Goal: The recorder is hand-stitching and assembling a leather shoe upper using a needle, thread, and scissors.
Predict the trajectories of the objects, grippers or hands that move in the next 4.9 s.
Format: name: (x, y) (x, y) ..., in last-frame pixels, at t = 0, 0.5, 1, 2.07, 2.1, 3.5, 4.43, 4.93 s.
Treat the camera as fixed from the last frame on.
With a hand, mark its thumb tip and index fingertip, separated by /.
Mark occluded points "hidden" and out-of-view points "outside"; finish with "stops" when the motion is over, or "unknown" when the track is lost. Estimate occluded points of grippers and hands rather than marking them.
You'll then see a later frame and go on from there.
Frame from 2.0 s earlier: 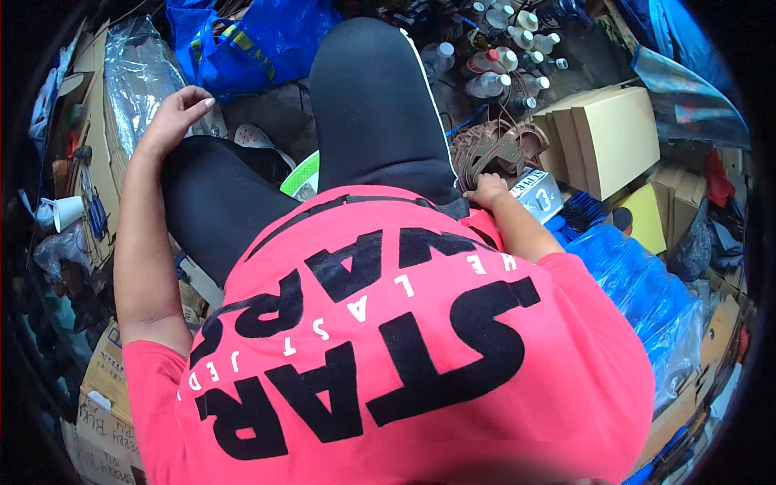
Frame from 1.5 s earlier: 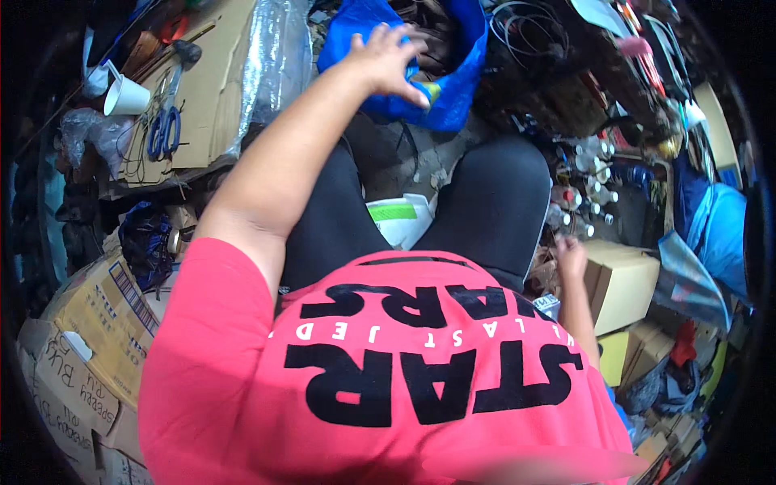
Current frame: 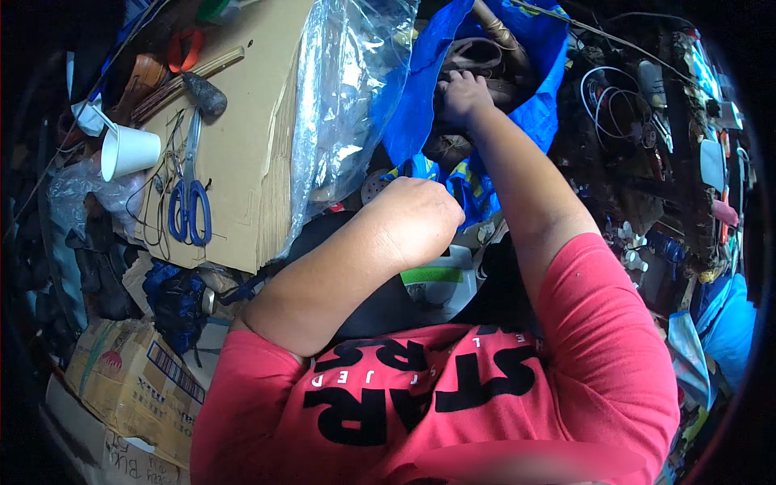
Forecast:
brown leather shoe upper: (503, 39) (503, 39) (512, 53) (491, 46) (488, 45) (525, 326) (487, 237) (457, 236)
tan stitching thread with needles: hidden hidden hidden (497, 47) (495, 46) outside outside (606, 332)
left hand: (436, 227)/(438, 226) (442, 213)/(443, 203) (459, 222)/(461, 210) (492, 170)/(491, 150) (490, 165)/(488, 146) (518, 351)/(538, 319) (494, 269)/(474, 243) (390, 292)/(431, 271)
right hand: (453, 106)/(437, 79) (538, 79)/(532, 74) (531, 79)/(532, 66) (514, 80)/(524, 72) (518, 81)/(527, 75) (593, 326)/(582, 310) (563, 406)/(555, 390) (702, 395)/(705, 381)

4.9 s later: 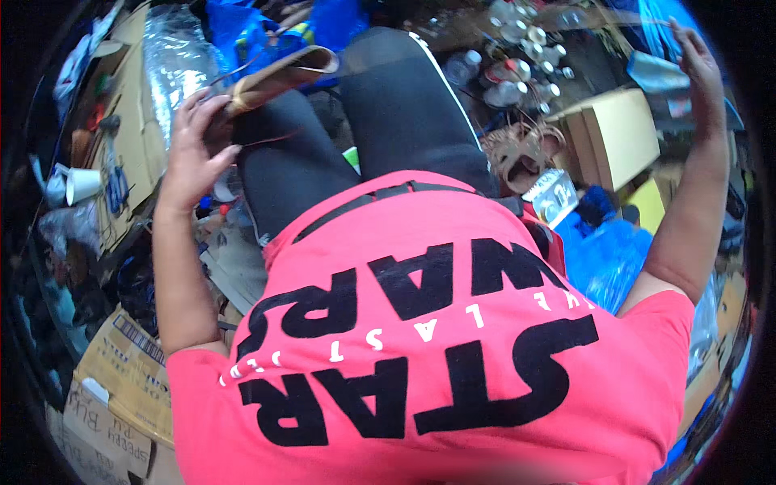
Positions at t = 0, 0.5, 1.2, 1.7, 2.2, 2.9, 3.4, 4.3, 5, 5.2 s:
brown leather shoe upper: (264, 85) (249, 18) (345, 52) (329, 88) (334, 87) (363, 72) (363, 71) (344, 108) (348, 80) (336, 83)
tan stitching thread with needles: (449, 30) outside (345, 61) (446, 77) (371, 81) stops
left hand: (231, 147)/(224, 97) (237, 85)/(240, 40) (446, 99)/(446, 85) (327, 46)/(327, 49) (323, 41)/(337, 37) (391, 139)/(369, 63) (412, 153)/(404, 81) (313, 78)/(301, 88) (396, 136)/(341, 73) (382, 138)/(325, 91)

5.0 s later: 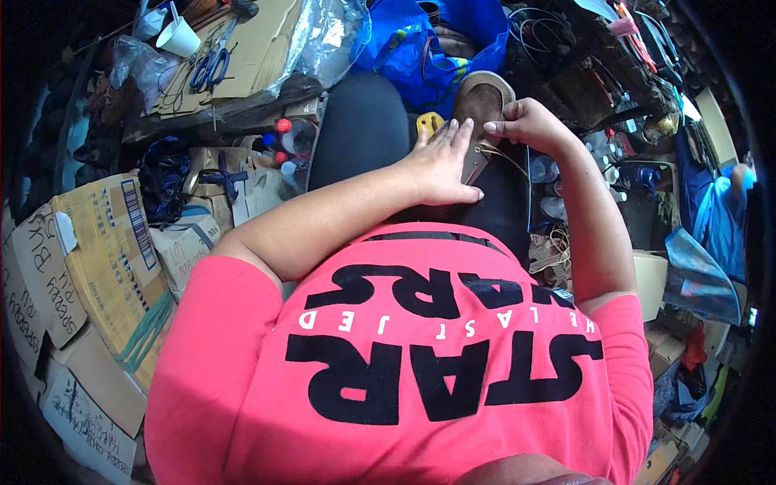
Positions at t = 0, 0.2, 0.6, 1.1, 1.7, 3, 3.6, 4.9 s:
brown leather shoe upper: (477, 131) (466, 127) (459, 145) stops
tan stitching thread with needles: (503, 155) (503, 155) (483, 146) (496, 199) (406, 145) (576, 173) (503, 154) hidden
left hand: (481, 197)/(470, 121) (471, 192)/(450, 125) (470, 149)/(475, 142) (472, 226)/(459, 204) (67, 330)/(78, 252) (440, 130)/(450, 133) (313, 159)/(312, 145) (414, 62)/(423, 58)
right hand: (484, 130)/(497, 137) (470, 128)/(486, 132) (490, 159)/(496, 144) (481, 178)/(479, 170) (632, 135)/(605, 124) (726, 264)/(722, 230) (696, 244)/(690, 217) unknown

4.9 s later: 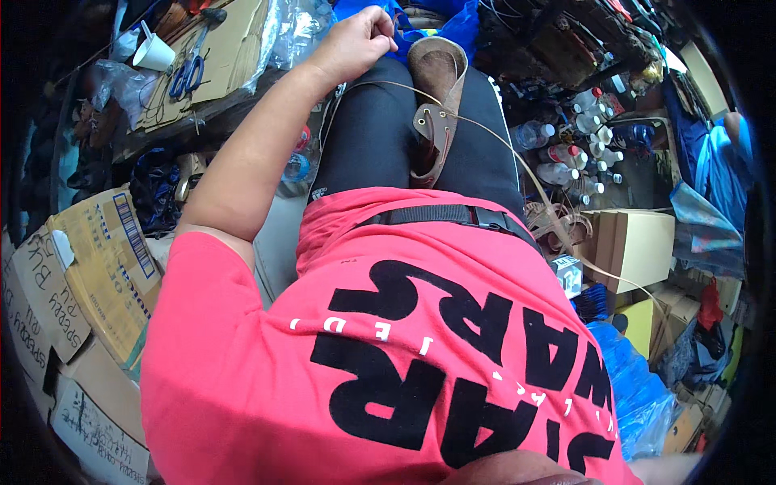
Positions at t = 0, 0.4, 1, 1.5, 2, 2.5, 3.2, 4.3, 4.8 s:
tan stitching thread with needles: hidden (482, 138) (469, 130) (470, 130) (468, 126) stops
left hand: (383, 39)/(391, 34) (444, 92)/(459, 64) (444, 98)/(453, 94) (435, 94)/(454, 99) (448, 94)/(461, 98) (453, 96)/(460, 96) (447, 95)/(454, 77) (442, 106)/(455, 106) (445, 99)/(460, 104)

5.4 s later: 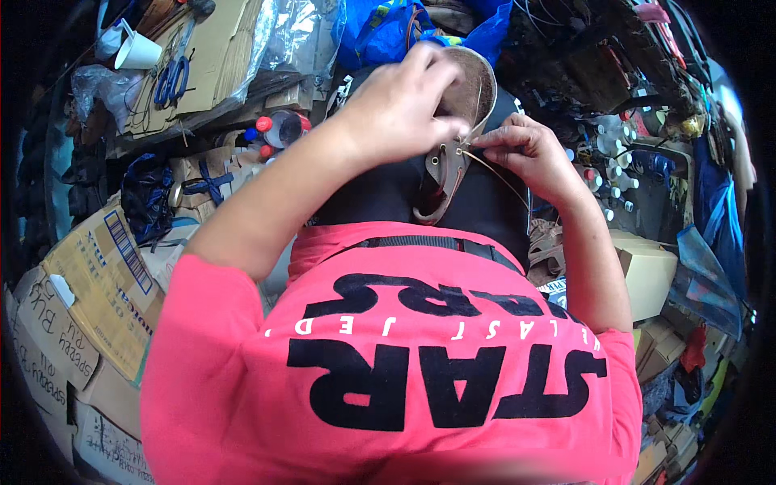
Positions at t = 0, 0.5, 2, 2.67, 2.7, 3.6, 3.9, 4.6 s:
tan stitching thread with needles: (485, 165) (462, 151) (467, 156) (468, 155) (468, 155) (467, 155) (467, 153) (477, 150)
left hand: (454, 129)/(458, 87) (433, 165)/(436, 152) (415, 134)/(432, 130) (420, 136)/(433, 133) (420, 135)/(433, 133) (418, 142)/(436, 134) (425, 144)/(436, 136) (428, 133)/(430, 126)
right hand: (491, 155)/(479, 140) (490, 153)/(477, 141) (490, 152)/(474, 144) (496, 157)/(475, 145) (496, 157)/(474, 144) (492, 162)/(475, 143) (480, 161)/(471, 136) (498, 159)/(504, 149)

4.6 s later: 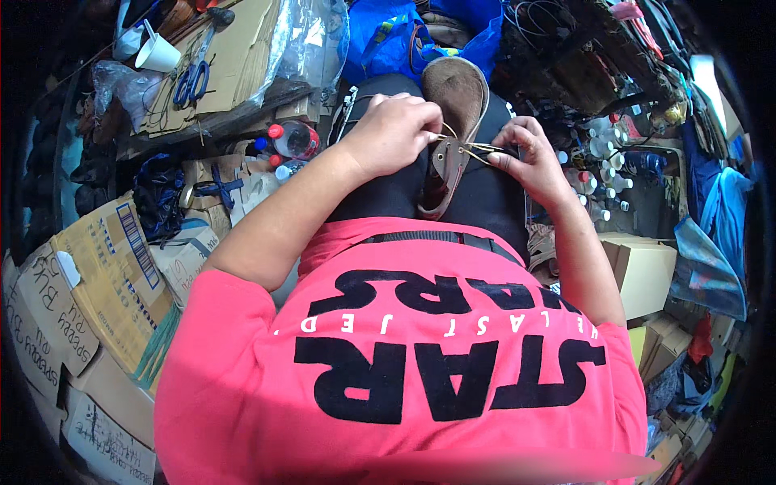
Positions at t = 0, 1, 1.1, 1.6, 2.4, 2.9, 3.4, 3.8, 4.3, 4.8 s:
brown leather shoe upper: (451, 136) (448, 134) (445, 133) (417, 137) (450, 135) (454, 134) (460, 144) stops
tan stitching thread with needles: (477, 149) (470, 152) (461, 148) (478, 134) (475, 148) (397, 115) (434, 125) (435, 132) (437, 128) (491, 154)
left hand: (431, 134)/(433, 128) (429, 138)/(438, 140) (424, 137)/(432, 139) (360, 141)/(367, 140) (413, 139)/(419, 140) (313, 98)/(321, 98) (233, 79)/(232, 70) (226, 89)/(228, 63) (270, 80)/(264, 92) (453, 118)/(487, 104)
right hand: (495, 157)/(501, 148) (489, 145)/(486, 139) (480, 146)/(474, 141) (605, 137)/(599, 139) (456, 124)/(486, 115) (465, 118)/(476, 122) (583, 188)/(578, 180) (608, 228)/(611, 214) (549, 174)/(558, 172) (581, 183)/(577, 171)

